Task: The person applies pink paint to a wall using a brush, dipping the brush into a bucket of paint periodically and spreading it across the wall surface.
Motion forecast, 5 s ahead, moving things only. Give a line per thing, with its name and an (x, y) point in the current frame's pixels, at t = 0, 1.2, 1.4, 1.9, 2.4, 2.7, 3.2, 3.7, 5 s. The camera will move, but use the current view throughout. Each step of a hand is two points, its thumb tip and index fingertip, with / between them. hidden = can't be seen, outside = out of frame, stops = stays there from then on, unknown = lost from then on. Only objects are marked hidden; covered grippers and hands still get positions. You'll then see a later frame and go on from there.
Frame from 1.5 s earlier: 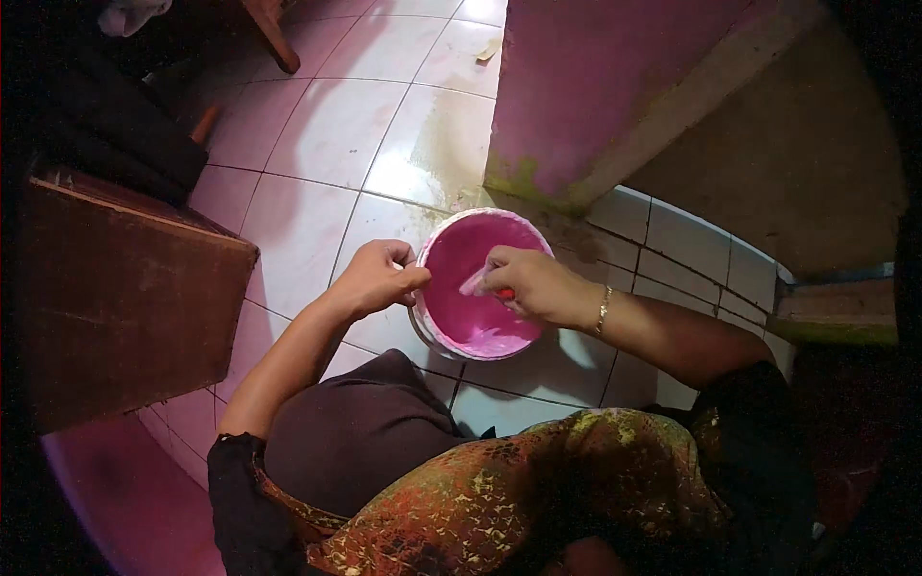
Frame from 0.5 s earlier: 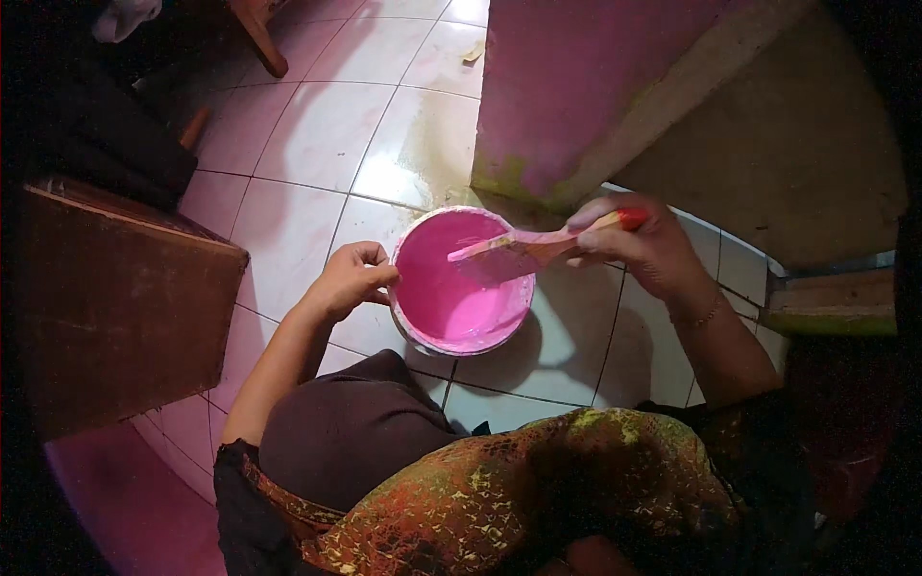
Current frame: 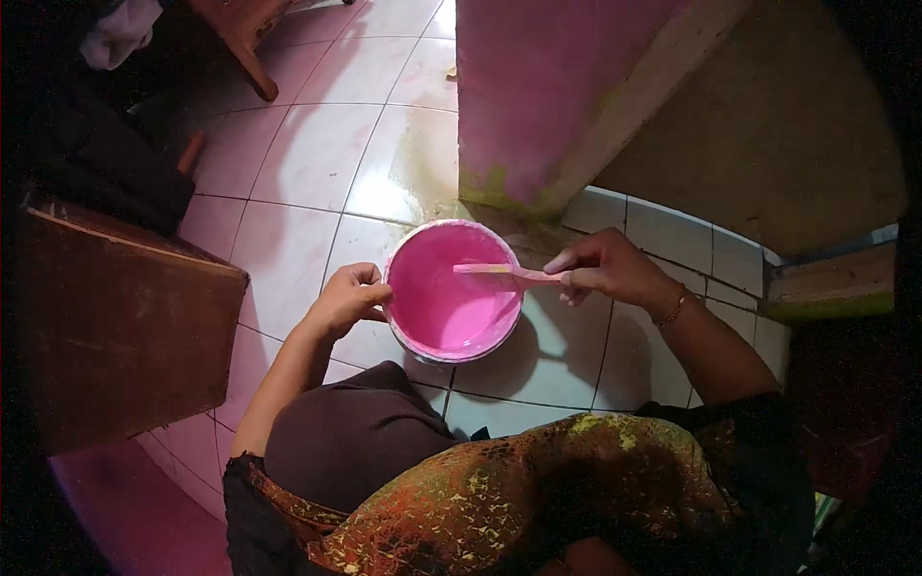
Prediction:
white bucket of pink paint: (452, 291) (461, 288) (459, 288) (427, 297) (406, 299) (404, 301) (389, 305) stops
paintbrush with red-tipped handle: (519, 275) (524, 294) (522, 295) (539, 239) (519, 227) (515, 204) (505, 228) (522, 189) (524, 196)
left hand: (391, 290)/(381, 292) (398, 283)/(389, 283) (396, 282)/(387, 283) (365, 297)/(352, 297) (345, 298)/(335, 299) (344, 302)/(333, 303) (332, 317)/(333, 314) stops
right hand: (565, 279)/(550, 272) (555, 310)/(548, 289) (548, 308)/(545, 290) (565, 254)/(561, 268) (515, 227)/(508, 236) (524, 222)/(514, 229) (518, 258)/(505, 231) (555, 212)/(548, 195) (540, 212)/(537, 199)

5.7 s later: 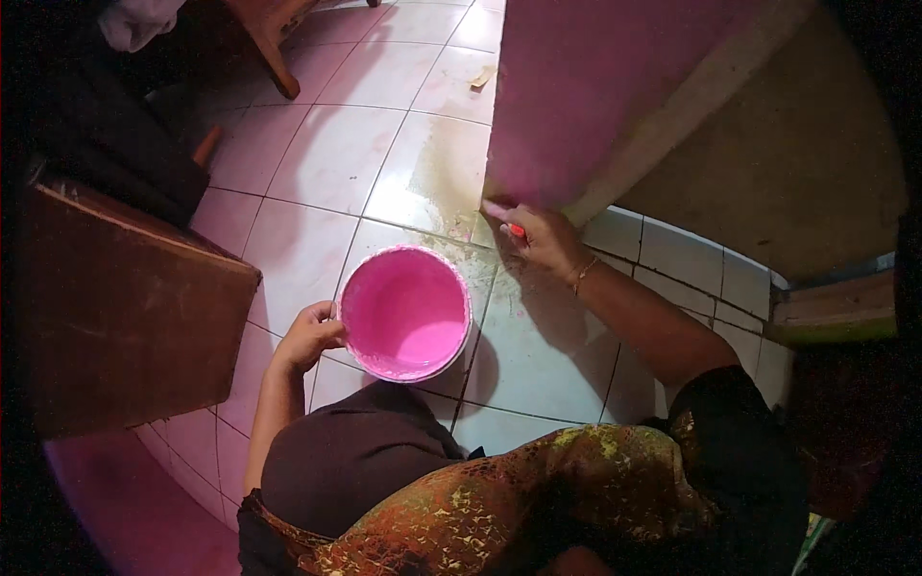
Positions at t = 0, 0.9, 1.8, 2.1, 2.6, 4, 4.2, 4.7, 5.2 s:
paintbrush with red-tipped handle: (503, 217) (505, 223) (500, 204) (521, 178) (617, 133) (642, 135) (570, 226) (701, 118) (575, 214)
right hand: (510, 227)/(506, 213) (520, 249)/(510, 241) (508, 219)/(508, 213) (538, 216)/(524, 197) (610, 219)/(602, 183) (637, 241)/(638, 213) (585, 277)/(578, 257) (689, 234)/(695, 193) (584, 259)/(575, 239)

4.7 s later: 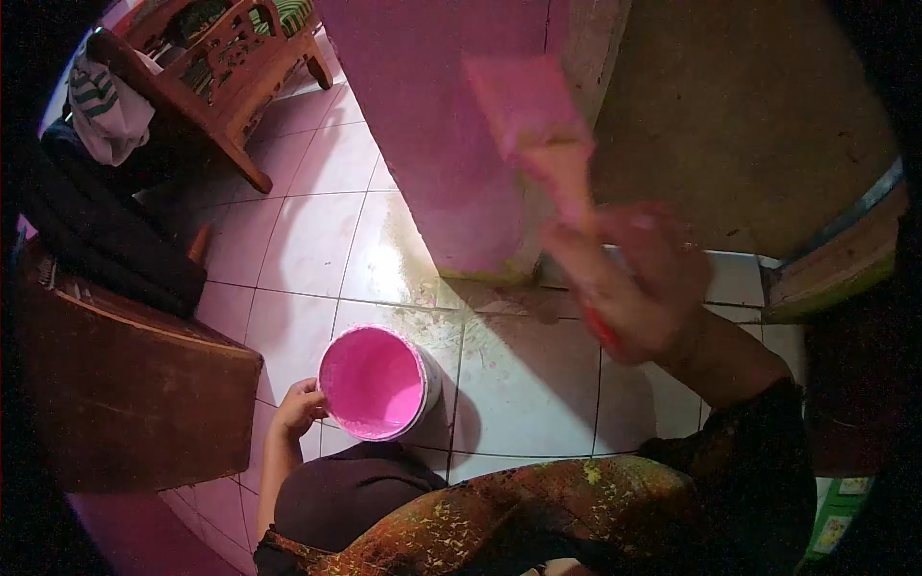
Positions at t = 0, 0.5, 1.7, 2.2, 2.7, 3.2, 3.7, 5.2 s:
paintbrush with red-tipped handle: (556, 166) (504, 271) (537, 302) (565, 339) (512, 317) (519, 274) (490, 294) (492, 299)
left hand: (327, 396)/(329, 391) (322, 393)/(322, 394) (273, 430)/(265, 431) (278, 438)/(280, 436) (356, 491)/(339, 477) (360, 502)/(346, 490) (369, 497)/(354, 485) (368, 505)/(359, 496)
right hand: (572, 281)/(554, 246) (520, 311)/(507, 295) (576, 340)/(557, 323) (595, 366)/(571, 352) (529, 334)/(508, 316) (534, 291)/(519, 276) (502, 307)/(478, 291) (499, 320)/(484, 296)

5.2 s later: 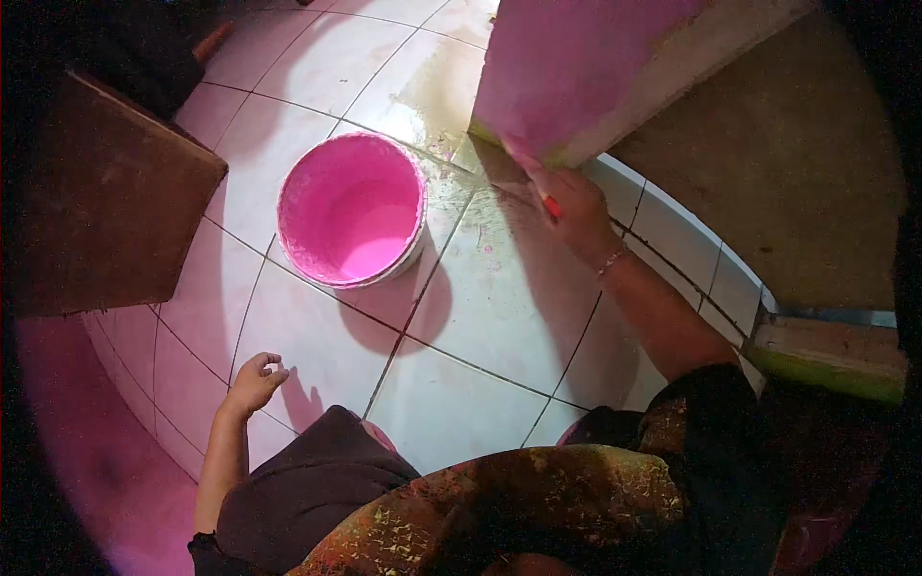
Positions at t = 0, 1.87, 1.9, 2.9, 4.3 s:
paintbrush with red-tipped handle: (530, 170) (549, 187) (553, 190) (708, 47) (533, 159)
right hand: (527, 198)/(523, 163) (567, 197)/(555, 170) (564, 200)/(551, 175) (690, 83)/(686, 55) (556, 183)/(541, 156)

